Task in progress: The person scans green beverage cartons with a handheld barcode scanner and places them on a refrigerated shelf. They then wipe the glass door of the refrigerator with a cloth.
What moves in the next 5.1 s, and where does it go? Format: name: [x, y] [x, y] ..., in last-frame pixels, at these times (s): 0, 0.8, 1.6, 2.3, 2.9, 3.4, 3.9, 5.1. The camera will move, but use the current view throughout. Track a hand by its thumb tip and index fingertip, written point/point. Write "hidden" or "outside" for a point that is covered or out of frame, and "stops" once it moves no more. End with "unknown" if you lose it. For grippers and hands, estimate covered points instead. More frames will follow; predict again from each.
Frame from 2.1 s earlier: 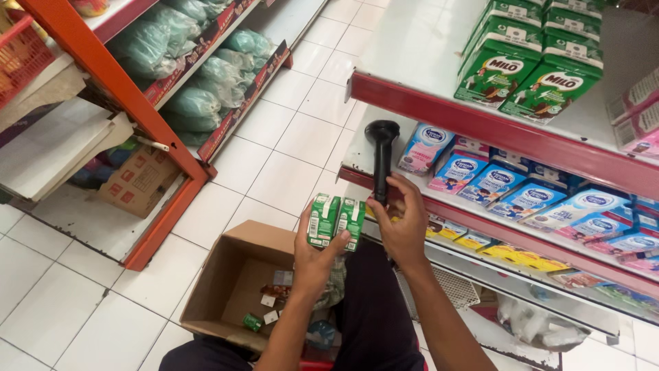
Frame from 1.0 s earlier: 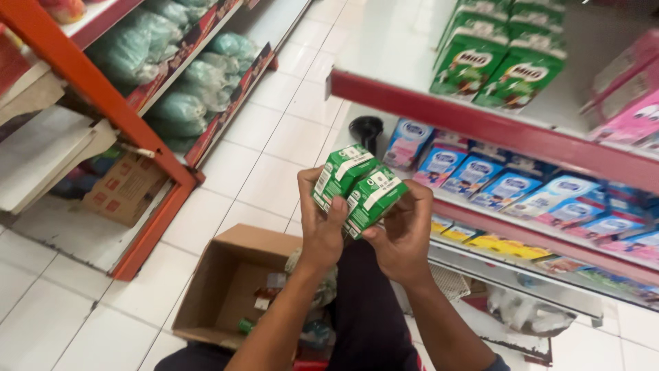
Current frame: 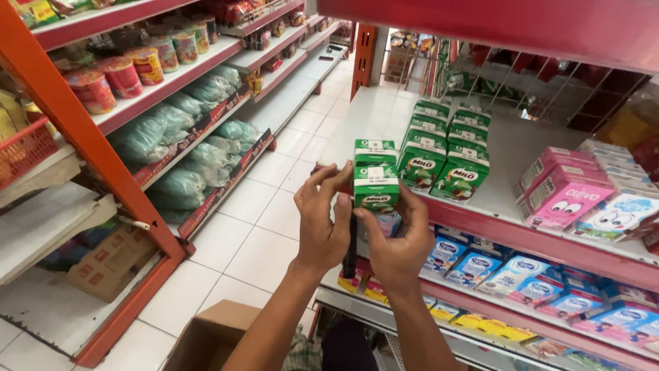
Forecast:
pair of green Milo cartons: [376, 175] [377, 156] [386, 140] [386, 140] hidden hidden hidden hidden
left hand: [349, 195]/[349, 164] [363, 176]/[360, 145] [370, 174]/[358, 155] [378, 198]/[376, 167] [247, 355]/[247, 348] outside outside outside
right hand: [360, 208]/[397, 181] [370, 194]/[392, 179] [380, 197]/[388, 180] [378, 199]/[386, 183] [262, 343]/[258, 339] outside outside outside

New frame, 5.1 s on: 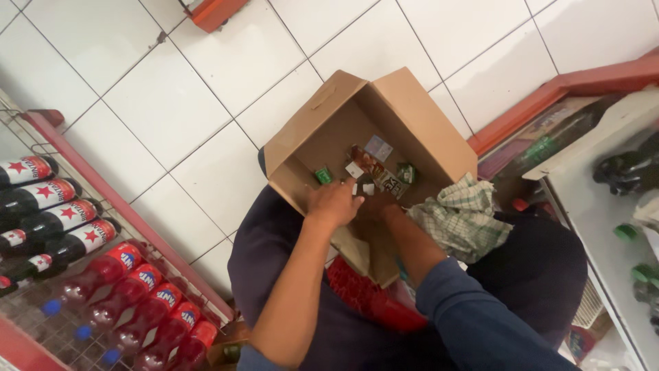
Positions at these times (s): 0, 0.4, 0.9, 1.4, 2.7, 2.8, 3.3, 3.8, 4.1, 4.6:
green Milo carton: hidden hidden [384, 185] [503, 270] [525, 295] [501, 294] [468, 313] [476, 325] [489, 337] [496, 339]
left hand: [362, 199]/[354, 182] [362, 194]/[355, 176] [386, 199]/[382, 162] [516, 308]/[509, 239] [496, 283]/[522, 249] [474, 284]/[498, 246] [426, 280]/[497, 269] [459, 306]/[512, 260] [506, 319]/[513, 285] [513, 320]/[522, 297]
right hand: [363, 201]/[362, 193] [363, 195]/[363, 184] [392, 195]/[397, 191] [493, 286]/[495, 263] outside/[592, 354] outside/[545, 344] outside/[485, 355] outside outside outside

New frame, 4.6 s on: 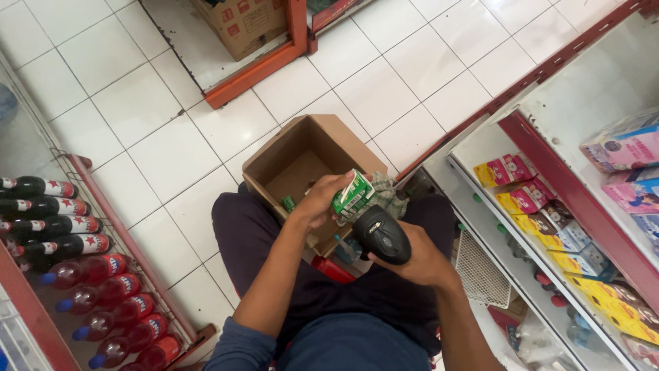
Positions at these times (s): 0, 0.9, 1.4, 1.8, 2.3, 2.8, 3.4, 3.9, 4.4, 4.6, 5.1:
black handheld barcode scanner: [382, 235] [476, 216] [618, 228] outside outside outside [596, 178] [351, 185] [336, 191] stops
green Milo carton: [352, 194] [455, 165] outside outside outside outside outside hidden hidden hidden hidden
left hand: [352, 172]/[370, 181] [440, 182]/[452, 138] [627, 157]/outside outside outside outside [610, 112]/[647, 92] [288, 186]/[281, 174] [307, 192]/[290, 179] [313, 212]/[296, 198] [308, 208]/[294, 203]
right hand: [370, 257]/[371, 234] [443, 220]/[471, 183] [589, 213]/outside outside outside outside [572, 159]/[629, 132] [340, 195]/[345, 197] [326, 189]/[330, 195] [325, 193]/[329, 199] [322, 193]/[326, 199]

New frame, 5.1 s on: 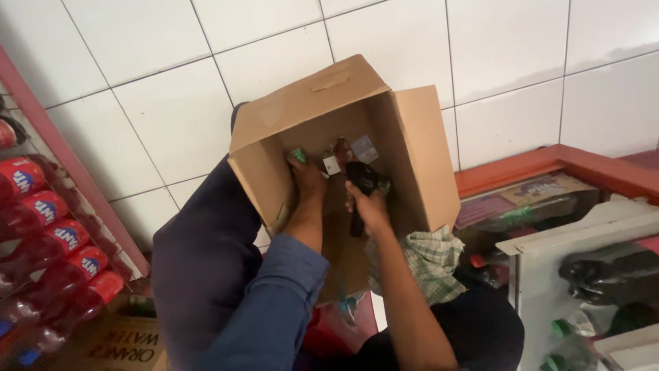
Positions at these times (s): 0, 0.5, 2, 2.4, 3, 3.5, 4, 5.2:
black handheld barcode scanner: [361, 188] [368, 185] [422, 332] outside outside outside outside outside
green Milo carton: hidden hidden [399, 340] outside outside outside outside outside
green Milo carton: [298, 158] [298, 151] [379, 308] outside outside outside outside outside
left hand: [320, 166]/[305, 150] [328, 172]/[317, 159] [397, 358]/[387, 315] outside outside outside outside outside
right hand: [348, 185]/[350, 192] [354, 182]/[354, 189] [412, 330]/[407, 307] outside outside outside outside outside

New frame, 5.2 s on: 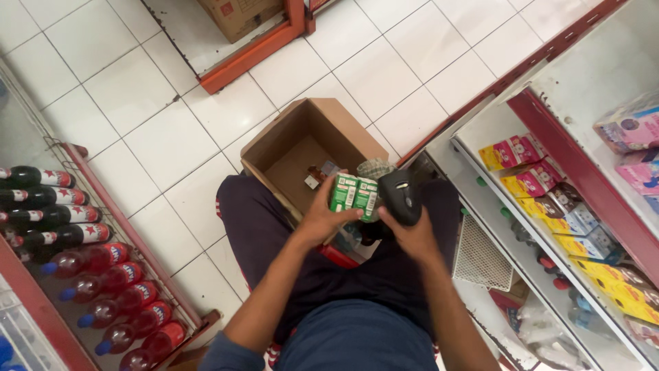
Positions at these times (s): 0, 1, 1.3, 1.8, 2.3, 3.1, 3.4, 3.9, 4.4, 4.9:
black handheld barcode scanner: [399, 199] [388, 223] [387, 223] [388, 224] [407, 198] [482, 220] [527, 218] [605, 252] outside outside
green Milo carton: [367, 199] [352, 202] [350, 199] [349, 199] [384, 211] [530, 205] outside outside hidden hidden
green Milo carton: [344, 194] [332, 191] [329, 189] [330, 189] [356, 193] [418, 179] [476, 181] [525, 164] outside outside
left hand: [362, 213]/[347, 173] [347, 214]/[334, 172] [345, 212]/[331, 169] [345, 212]/[331, 169] [366, 223]/[367, 168] [425, 214]/[446, 153] [481, 223]/[516, 139] [537, 213]/[557, 131] outside outside
right hand: [379, 211]/[385, 203] [384, 243]/[391, 226] [383, 243]/[388, 224] [383, 245]/[389, 225] [387, 215]/[395, 192] [441, 212]/[474, 192] [483, 212]/[513, 187] [584, 192]/[648, 201] outside outside

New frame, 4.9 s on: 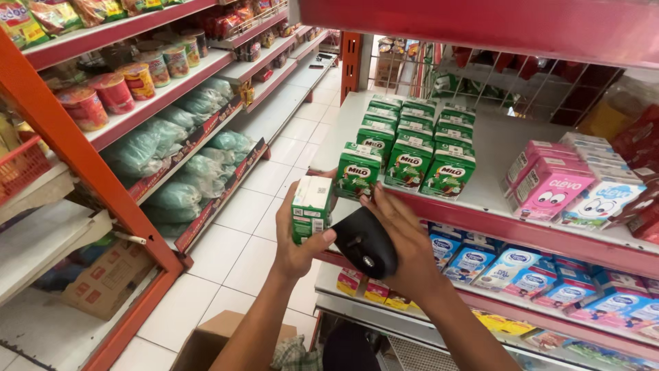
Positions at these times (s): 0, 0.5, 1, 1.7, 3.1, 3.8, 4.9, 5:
black handheld barcode scanner: [364, 243] [365, 232] [362, 230] [353, 228] [375, 240] [368, 219] [426, 244] [423, 241]
green Milo carton: [357, 171] [365, 157] [370, 152] [378, 132] stops
green Milo carton: [312, 210] [325, 193] [325, 191] [326, 177] [361, 176] [371, 155] stops
left hand: [335, 232]/[328, 176] [340, 217]/[340, 171] [342, 214]/[341, 170] [345, 192]/[344, 154] [356, 201]/[349, 150] [366, 171]/[354, 145] [405, 221]/[417, 193] [412, 221]/[419, 188]
right hand: [362, 247]/[367, 200] [364, 246]/[373, 186] [361, 252]/[374, 180] [356, 254]/[359, 195] [357, 236]/[378, 190] [366, 236]/[377, 183] [414, 250]/[447, 200] [414, 252]/[443, 195]

